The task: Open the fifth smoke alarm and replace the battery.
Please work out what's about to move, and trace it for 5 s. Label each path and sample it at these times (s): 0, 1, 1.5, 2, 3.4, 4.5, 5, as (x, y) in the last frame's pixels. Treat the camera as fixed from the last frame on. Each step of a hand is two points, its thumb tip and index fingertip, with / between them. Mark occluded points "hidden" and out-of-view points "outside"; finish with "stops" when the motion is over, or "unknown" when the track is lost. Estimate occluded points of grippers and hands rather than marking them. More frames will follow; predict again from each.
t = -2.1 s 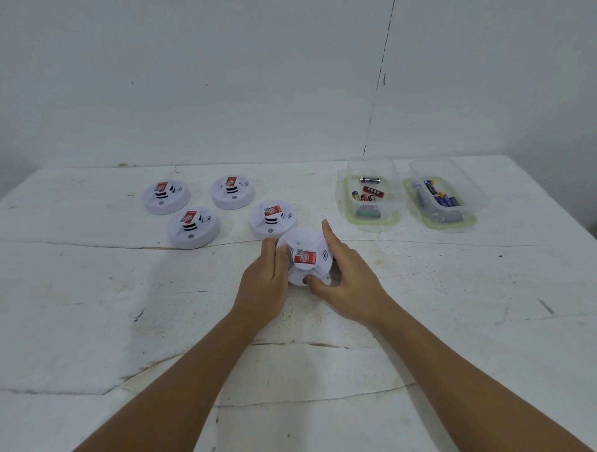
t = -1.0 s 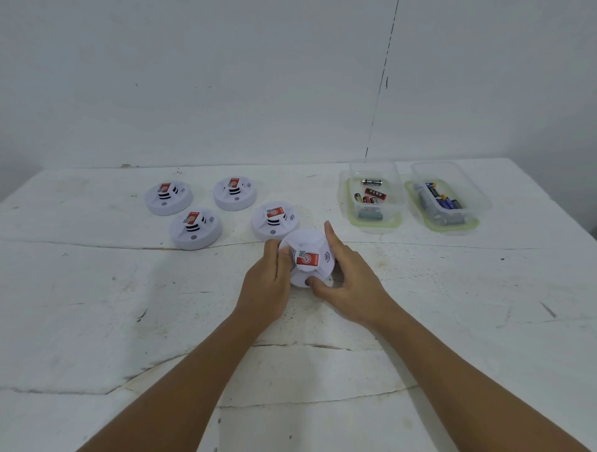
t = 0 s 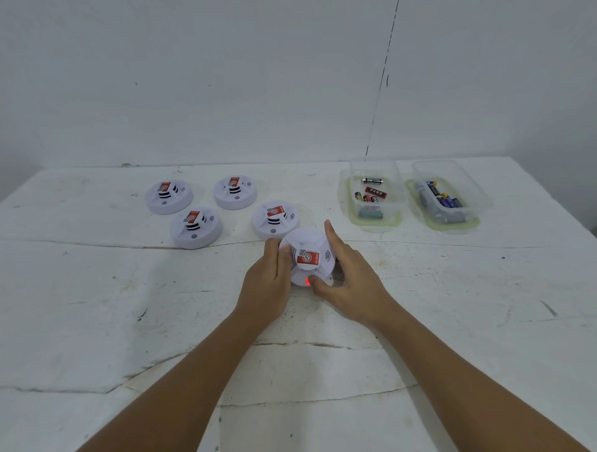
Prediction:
white round smoke alarm: (308, 255) (309, 256) (309, 257) (309, 257) (309, 256) (312, 208) (306, 166)
left hand: (284, 248)/(290, 253) (287, 247)/(292, 255) (287, 247)/(293, 256) (287, 247)/(292, 254) (287, 248)/(292, 257) (288, 200)/(293, 193) (288, 159)/(288, 162)
right hand: (308, 279)/(328, 220) (314, 272)/(330, 221) (313, 273)/(329, 221) (313, 273)/(329, 221) (312, 273)/(328, 220) (320, 222)/(329, 187) (321, 164)/(315, 152)

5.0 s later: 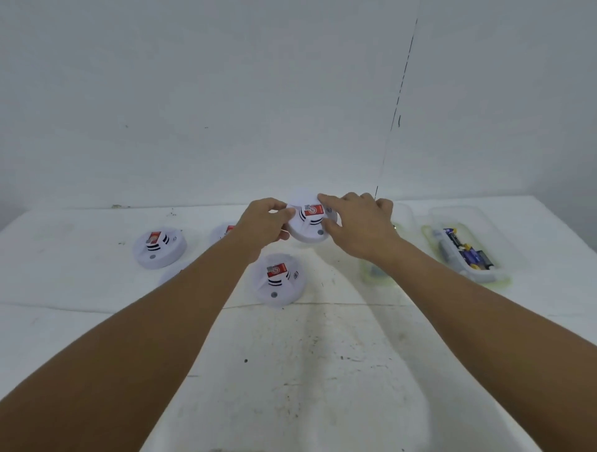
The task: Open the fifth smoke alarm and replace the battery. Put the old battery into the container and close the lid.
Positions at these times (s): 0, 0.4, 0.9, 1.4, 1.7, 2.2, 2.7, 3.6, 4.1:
white round smoke alarm: (312, 219) (311, 233) (313, 241) stops
clear container with red and green batteries: (396, 228) (396, 228) (396, 228) (386, 236) (392, 259) (364, 302) (360, 316) (242, 362) (247, 355)
clear lid with green rim: (378, 273) (378, 273) (381, 264) (385, 255) (388, 283) (361, 347) (370, 347) (373, 330) (373, 330)
left hand: (291, 209)/(291, 211) (298, 221)/(295, 230) (298, 221)/(294, 219) (367, 279)/(361, 291) (363, 295)/(360, 309) (326, 314)/(323, 325) (317, 317)/(317, 330) (183, 355)/(167, 376) (186, 339)/(169, 331)
right hand: (328, 216)/(321, 200) (330, 226)/(331, 227) (337, 223)/(341, 215) (387, 262)/(389, 272) (371, 283)/(383, 306) (352, 310)/(346, 296) (419, 300)/(408, 309) (301, 319)/(316, 342) (303, 345)/(314, 322)

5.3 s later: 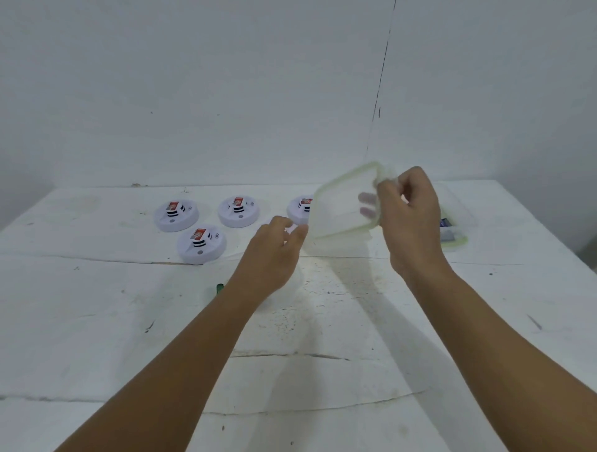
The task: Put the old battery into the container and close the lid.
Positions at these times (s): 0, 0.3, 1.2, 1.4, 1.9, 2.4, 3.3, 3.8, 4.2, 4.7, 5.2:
clear container with red and green batteries: (222, 291) (222, 291) (249, 291) (250, 292) (251, 291) (251, 291) (253, 292) (247, 285) (242, 298) stops
clear lid with green rim: (345, 202) (315, 214) (252, 274) (253, 274) (251, 276) (251, 274) (252, 275) (243, 273) (240, 289) stops
left hand: (301, 220)/(294, 221) (269, 214)/(262, 218) (212, 277)/(192, 280) (211, 279)/(194, 281) (213, 279)/(195, 284) (211, 281)/(202, 283) (211, 278)/(204, 282) (257, 292)/(243, 313) (223, 295)/(205, 324) (224, 292)/(212, 301) (216, 293)/(214, 294)
right hand: (386, 187)/(398, 198) (369, 201)/(377, 206) (289, 247)/(287, 242) (289, 244)/(288, 243) (293, 245)/(298, 255) (292, 247)/(298, 263) (293, 247)/(310, 271) (254, 253)/(250, 239) (242, 267)/(254, 260) (248, 262)/(264, 268) (249, 262)/(265, 268)

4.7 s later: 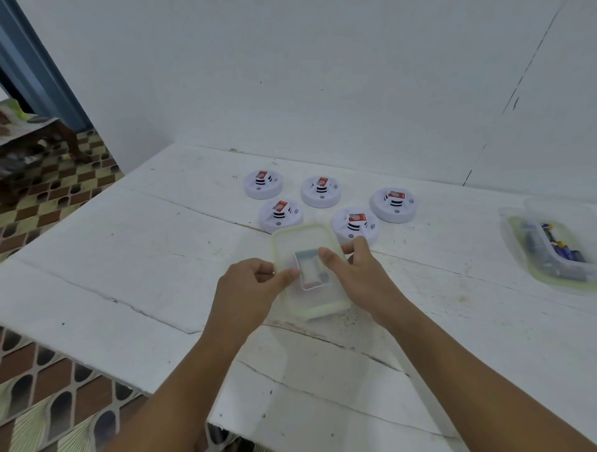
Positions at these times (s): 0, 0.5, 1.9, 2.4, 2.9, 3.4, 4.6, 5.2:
clear container with red and green batteries: (312, 277) (313, 275) (318, 278) (399, 295) (470, 260) (472, 226) stops
clear lid with green rim: (312, 268) (312, 267) (317, 272) (400, 288) (472, 249) (475, 216) (478, 211) (478, 211)
clear container with blue and black batteries: (560, 240) (560, 240) (560, 240) (560, 240) (560, 240) (560, 240) (572, 253) (498, 302)
clear lid with green rim: (552, 256) (552, 256) (552, 256) (552, 256) (552, 256) (552, 256) (555, 270) (465, 324)
left hand: (296, 268)/(283, 272) (288, 266)/(287, 266) (291, 268)/(282, 277) (378, 286)/(357, 288) (448, 239)/(433, 246) (454, 208)/(442, 215) (532, 282)/(521, 294) (431, 283)/(421, 292)
right hand: (324, 245)/(337, 254) (324, 244)/(338, 255) (329, 248)/(341, 262) (416, 267)/(431, 284) (506, 241)/(507, 274) (503, 212)/(514, 227) (567, 281)/(562, 288) (451, 285)/(445, 270)

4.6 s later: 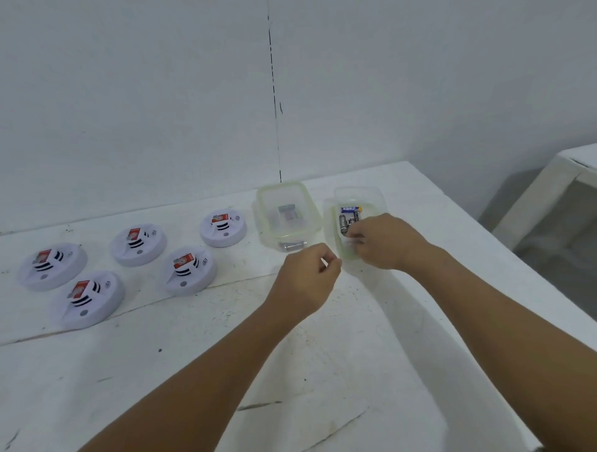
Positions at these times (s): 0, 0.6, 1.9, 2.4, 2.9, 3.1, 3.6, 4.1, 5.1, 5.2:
clear container with blue and black batteries: (359, 216) (316, 292) (96, 390) (96, 396) outside outside outside outside outside outside
clear lid with green rim: (356, 233) (306, 322) (279, 320) (279, 320) (260, 282) (250, 264) (161, 292) (108, 372) (115, 375) (115, 374)
left hand: (338, 258)/(335, 270) (267, 300)/(261, 313) (48, 384)/(41, 407) (45, 376)/(29, 386) (135, 315)/(137, 333) (181, 277)/(189, 281) (98, 271)/(102, 274) (50, 367)/(21, 376) (43, 380)/(36, 396) (42, 379)/(38, 393)
right hand: (362, 241)/(363, 247) (278, 296)/(269, 284) (178, 308)/(193, 325) (199, 345)/(209, 325) (220, 290)/(223, 278) (226, 237)/(226, 230) (234, 251)/(223, 248) (166, 317)/(167, 303) (164, 322)/(191, 337) (171, 324)/(194, 347)

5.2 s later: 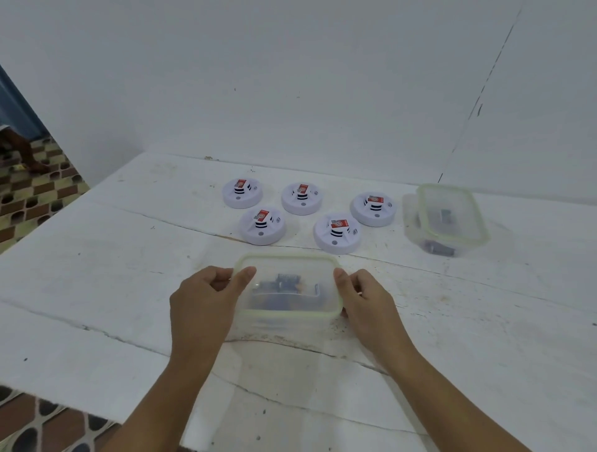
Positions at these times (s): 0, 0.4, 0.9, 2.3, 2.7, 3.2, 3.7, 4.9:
clear container with blue and black batteries: (287, 298) (286, 295) (283, 294) (283, 294) (337, 309) (498, 331) (585, 309) (564, 229)
clear lid with green rim: (287, 285) (289, 284) (287, 279) (282, 282) (327, 299) (460, 318) (543, 298) (521, 226)
left hand: (249, 264)/(239, 273) (245, 264)/(241, 273) (267, 279)/(239, 303) (249, 288)/(250, 274) (299, 299)/(287, 296) (457, 334)/(436, 304) (543, 302)/(512, 271) (518, 224)/(495, 210)
right hand: (335, 268)/(341, 295) (337, 272)/(353, 307) (304, 255)/(306, 234) (299, 260)/(313, 282) (345, 277)/(367, 297) (498, 311)/(513, 344) (590, 292)/(589, 332) (565, 209)/(549, 241)

